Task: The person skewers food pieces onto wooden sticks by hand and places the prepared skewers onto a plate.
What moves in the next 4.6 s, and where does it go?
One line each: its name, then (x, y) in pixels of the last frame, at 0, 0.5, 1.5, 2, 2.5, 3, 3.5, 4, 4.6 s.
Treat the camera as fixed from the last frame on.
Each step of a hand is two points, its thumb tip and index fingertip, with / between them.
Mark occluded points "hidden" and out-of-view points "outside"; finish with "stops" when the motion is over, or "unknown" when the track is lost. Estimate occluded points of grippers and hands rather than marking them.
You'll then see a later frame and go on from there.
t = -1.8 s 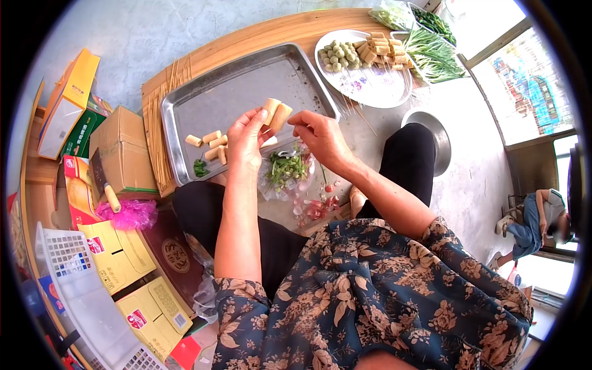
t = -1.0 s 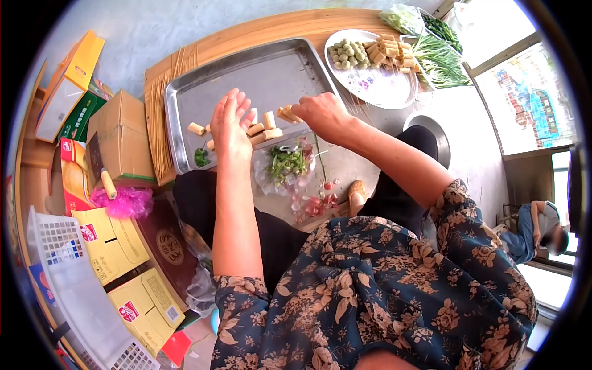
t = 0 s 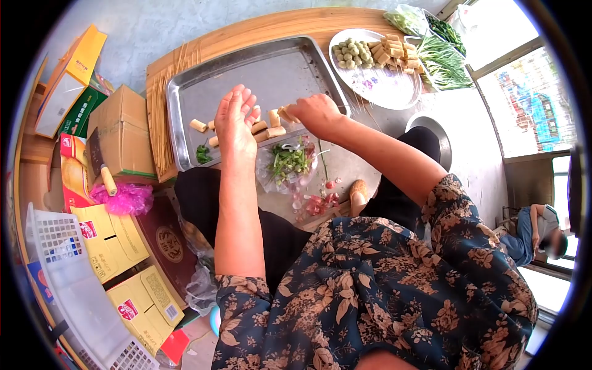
wooden skewer with beige rolls: (290, 113) (296, 111) (300, 112) (302, 110) (302, 116) (296, 116) (293, 119) (302, 106) (308, 111)
beige food roll: (275, 117) (269, 104) (280, 101) (282, 102) (293, 124) (289, 125) (287, 126) (287, 102) (294, 102)
beige food roll: (276, 132) (276, 132) (276, 132) (276, 132) (276, 132) (276, 132) (276, 132) (269, 96) (271, 93)
left hand: (237, 92)/(241, 88) (248, 96)/(245, 93) (272, 99)/(263, 91) (274, 99)/(265, 91) (240, 92)/(240, 89) (240, 92)/(241, 87) (241, 92)/(241, 87) (247, 93)/(248, 89) (265, 96)/(265, 90)
right hand: (305, 117)/(300, 117) (318, 120)/(309, 114) (322, 125)/(313, 118) (320, 119)/(315, 115) (321, 107)/(315, 109) (312, 109)/(307, 111) (307, 115)/(302, 116) (324, 112)/(320, 111) (330, 122)/(324, 119)

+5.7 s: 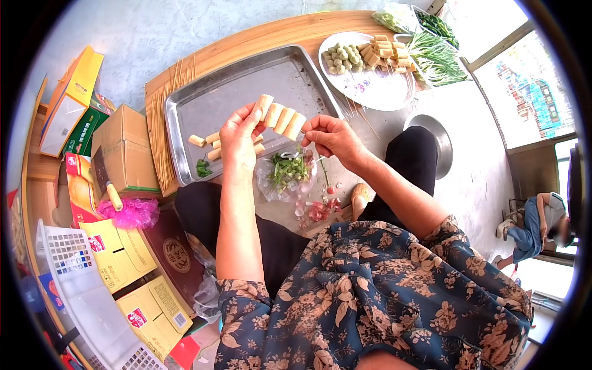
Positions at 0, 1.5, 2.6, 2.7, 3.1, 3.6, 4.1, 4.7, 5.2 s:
wooden skewer with beige rolls: (289, 122) (274, 127) (319, 90) (336, 80) (394, 51) (398, 49) (384, 49) stops
beige food roll: (273, 115) (264, 112) (324, 74) (345, 65) (402, 39) (404, 40) (404, 43) hidden hidden
beige food roll: (263, 106) (255, 105) (318, 66) (339, 57) (401, 34) (404, 35) (403, 37) hidden hidden
left hand: (257, 110)/(258, 104) (256, 104)/(249, 103) (251, 106)/(254, 106) (251, 108)/(254, 107) (255, 111)/(258, 110) (259, 116)/(263, 115) (264, 114)/(267, 111) (260, 112)/(264, 111) (202, 113)/(215, 114)
right hand: (308, 133)/(306, 133) (300, 149)/(295, 153) (356, 123)/(350, 122) (369, 115)/(363, 113) (409, 78)/(405, 77) (410, 68)/(408, 69) (413, 78)/(412, 75) (379, 124)/(372, 123) (348, 142)/(344, 139)

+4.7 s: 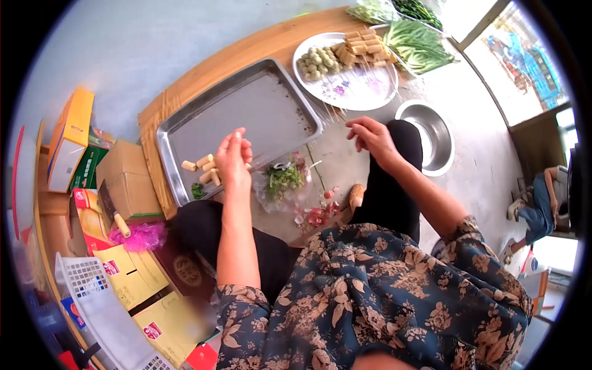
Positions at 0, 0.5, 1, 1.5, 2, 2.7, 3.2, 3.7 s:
left hand: (237, 134)/(241, 132) (181, 146)/(194, 145) (199, 159)/(209, 157) (207, 153)/(215, 153) (212, 151)/(221, 150) (217, 149)/(226, 149) (219, 147)/(228, 146) (220, 145)/(229, 146)
right hand: (356, 126)/(349, 126) (332, 147)/(329, 145) (320, 136)/(319, 138) (324, 140)/(322, 143) (325, 142)/(321, 145) (331, 142)/(323, 150) stops

